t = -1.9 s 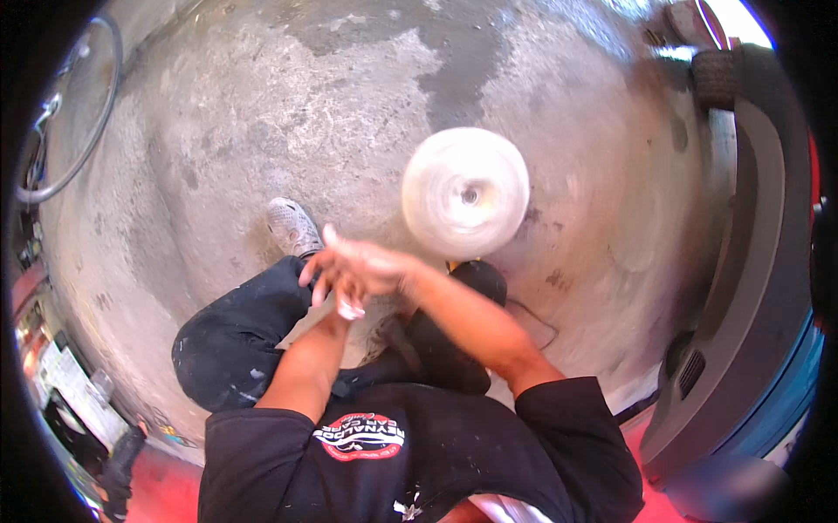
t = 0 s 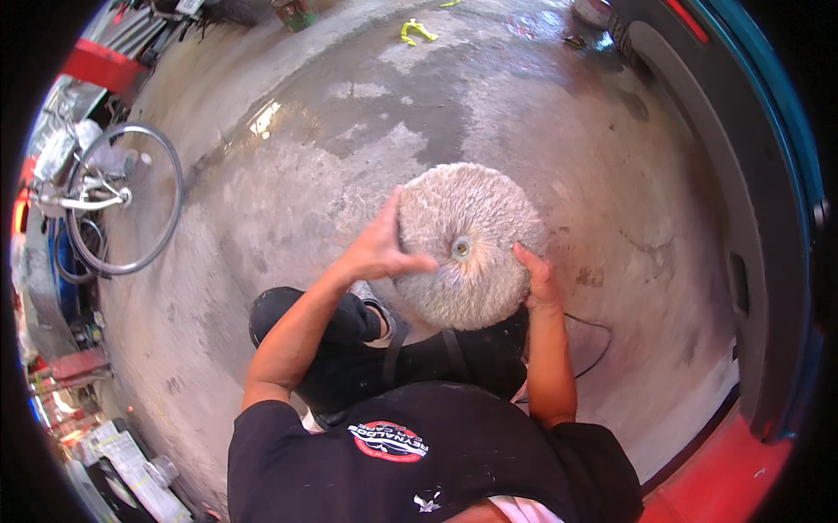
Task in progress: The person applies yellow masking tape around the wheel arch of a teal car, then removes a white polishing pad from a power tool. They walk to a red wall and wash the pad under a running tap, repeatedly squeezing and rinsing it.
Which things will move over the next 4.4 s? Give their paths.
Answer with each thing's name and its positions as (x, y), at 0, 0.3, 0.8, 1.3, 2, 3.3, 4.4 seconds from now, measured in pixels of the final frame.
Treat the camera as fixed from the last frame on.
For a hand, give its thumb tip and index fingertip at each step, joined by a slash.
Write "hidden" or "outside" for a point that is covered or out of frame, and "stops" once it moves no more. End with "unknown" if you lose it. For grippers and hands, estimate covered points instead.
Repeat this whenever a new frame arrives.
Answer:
white wool polishing pad: (466, 246) (466, 241) (407, 229) (427, 250) (329, 172) outside outside
left hand: (429, 255)/(395, 185) (432, 239)/(404, 193) (340, 168)/(384, 166) (390, 237)/(411, 221) (315, 166)/(303, 153) unknown
right hand: (518, 246)/(512, 227) (519, 240)/(511, 226) (434, 290)/(437, 241) (442, 309)/(415, 295) (472, 293)/(490, 270) (496, 436)/(513, 422) outside

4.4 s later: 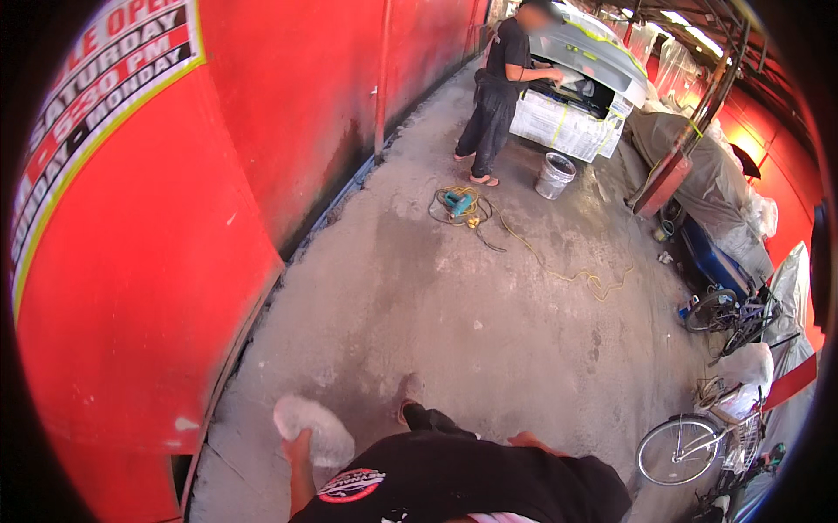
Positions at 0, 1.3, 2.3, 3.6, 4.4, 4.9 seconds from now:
white wool polishing pad: (314, 431) (350, 104) (371, 100) (380, 119) stops
left hand: (312, 428)/(302, 422) (344, 106)/(335, 110) (373, 100)/(364, 103) (378, 119)/(376, 118) (378, 116)/(373, 118) (379, 112)/(376, 112)
right hand: (507, 438)/(510, 440) (431, 142)/(434, 148) (404, 75)/(403, 79) (393, 73)/(392, 80) (382, 116)/(382, 118) (382, 115)/(381, 114)

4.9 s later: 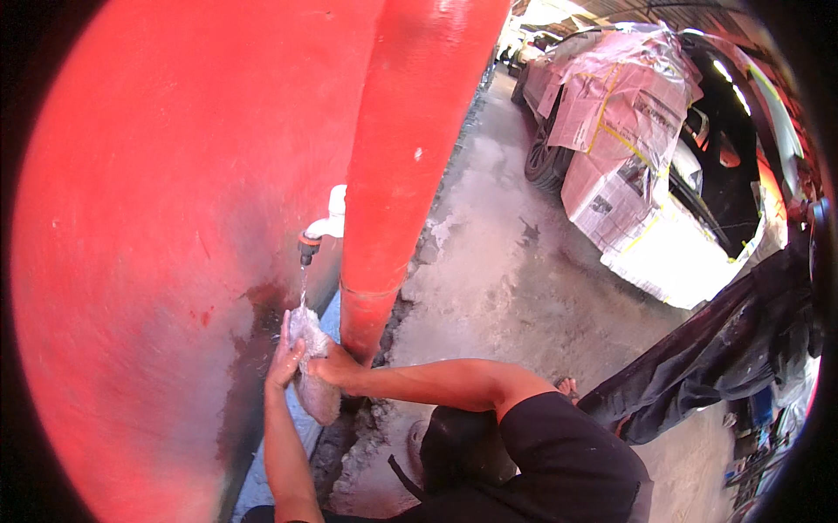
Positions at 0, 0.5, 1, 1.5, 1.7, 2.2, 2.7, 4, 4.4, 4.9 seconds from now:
white wool polishing pad: (312, 362) (307, 370) (305, 339) (293, 357) (302, 348) (292, 368) (303, 373) (328, 363) (322, 349) (316, 359)
white plastic tap knob: (338, 199) (338, 199) (338, 199) (338, 199) (338, 199) (327, 203) (314, 216) stops
left hand: (299, 337)/(289, 314) (280, 312)/(289, 326) (287, 333)/(276, 322) (284, 363)/(272, 354) (287, 353)/(260, 341) (284, 369)/(258, 337) (283, 375)/(270, 355) (290, 303)/(295, 306) (350, 339)/(345, 316) (314, 314)/(300, 287)
right hand: (310, 365)/(309, 340) (311, 368)/(310, 344) (303, 345)/(313, 321) (411, 329)/(411, 327) (431, 228)/(419, 224) (358, 178)/(348, 165) (382, 339)/(377, 367) (319, 364)/(315, 351) (322, 352)/(323, 332) (315, 347)/(309, 333)

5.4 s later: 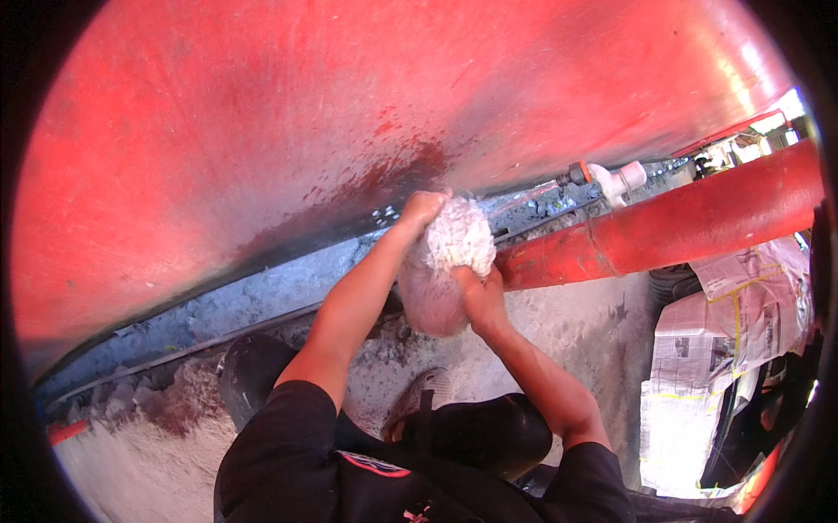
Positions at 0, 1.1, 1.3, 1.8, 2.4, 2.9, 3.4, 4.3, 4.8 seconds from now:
white wool polishing pad: (446, 264) (464, 273) (465, 269) (477, 257) (461, 260) (475, 252) (469, 260) (478, 252) (476, 264)
left hand: (461, 199)/(454, 213) (505, 237)/(487, 217) (500, 214)/(484, 217) (485, 228)/(463, 197) (481, 198)/(469, 203) (503, 259)/(512, 236) (493, 240)/(484, 193) (475, 223)/(456, 202) (467, 217)/(457, 222)
right hand: (469, 275)/(471, 257) (484, 270)/(482, 256) (486, 267)/(485, 254) (492, 258)/(499, 244) (486, 253)/(478, 244) (481, 246)/(489, 234) (477, 252)/(482, 233) (509, 241)/(507, 231) (500, 259)/(505, 246)

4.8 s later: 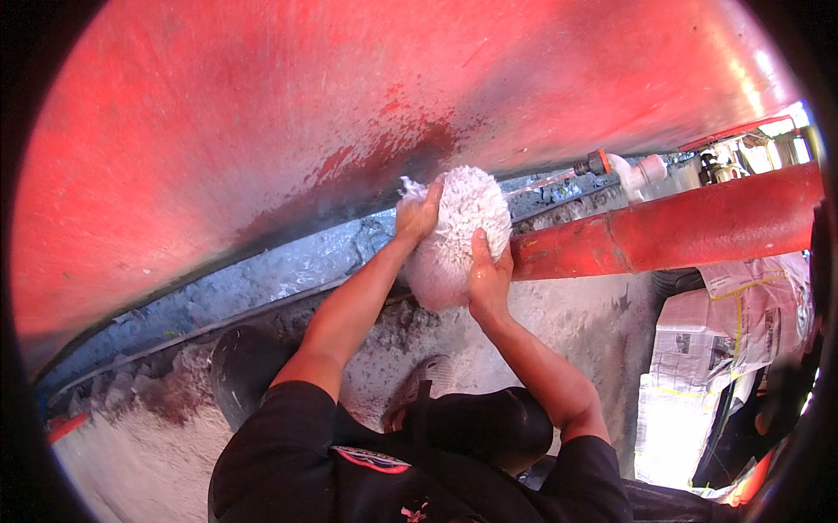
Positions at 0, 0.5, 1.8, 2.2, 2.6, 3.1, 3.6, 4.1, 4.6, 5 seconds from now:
white wool polishing pad: (456, 237) (463, 235) (443, 237) (440, 237) (427, 243) (441, 234) (462, 217) (448, 226) (441, 249) (451, 231)
left hand: (444, 185)/(433, 191) (472, 185)/(471, 175) (485, 192)/(469, 199) (467, 218)/(470, 171) (465, 195)/(453, 188) (456, 161)/(459, 158) (443, 201)/(413, 168) (453, 187)/(427, 161) (442, 169)/(440, 181) (478, 224)/(489, 199)
right hand: (483, 232)/(487, 217) (480, 233)/(489, 215) (428, 235)/(452, 220) (440, 226)/(463, 209) (453, 238)/(471, 219) (465, 226)/(480, 217) (490, 216)/(502, 201) (481, 227)/(480, 207) (446, 250)/(451, 218) (462, 222)/(478, 194)

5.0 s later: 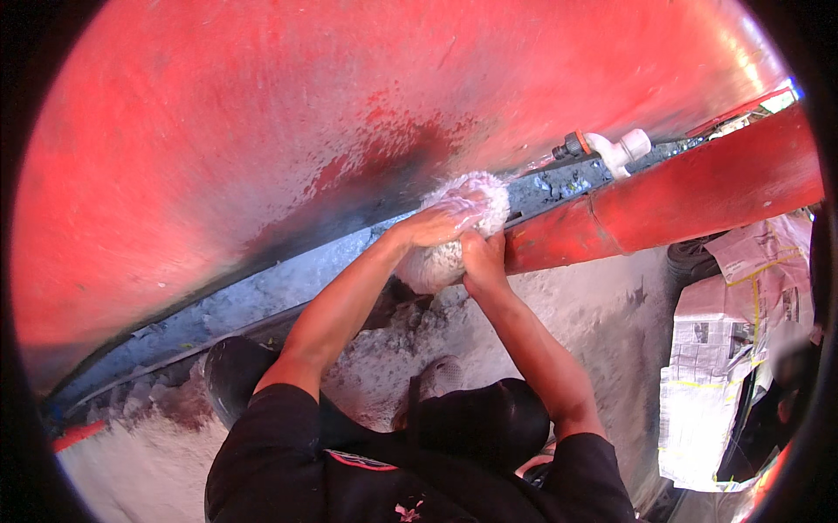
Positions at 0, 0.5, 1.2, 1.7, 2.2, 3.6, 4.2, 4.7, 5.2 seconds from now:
white wool polishing pad: (452, 231) (447, 248) (453, 251) (459, 218) (459, 230) (452, 234) (455, 248) (460, 226) (438, 236)
left hand: (477, 223)/(489, 199) (480, 218)/(468, 180) (472, 171)/(467, 165) (494, 223)/(508, 190) (470, 203)/(456, 174) (486, 222)/(494, 176) (472, 172)/(458, 188) (454, 187)/(436, 174) (455, 162)/(443, 179)
right hand: (461, 222)/(475, 194) (459, 247)/(466, 220) (463, 250)/(470, 221) (480, 205)/(494, 189) (469, 231)/(480, 206) (465, 221)/(478, 196) (466, 244)/(475, 214) (472, 233)/(487, 208) (456, 236)/(453, 229)

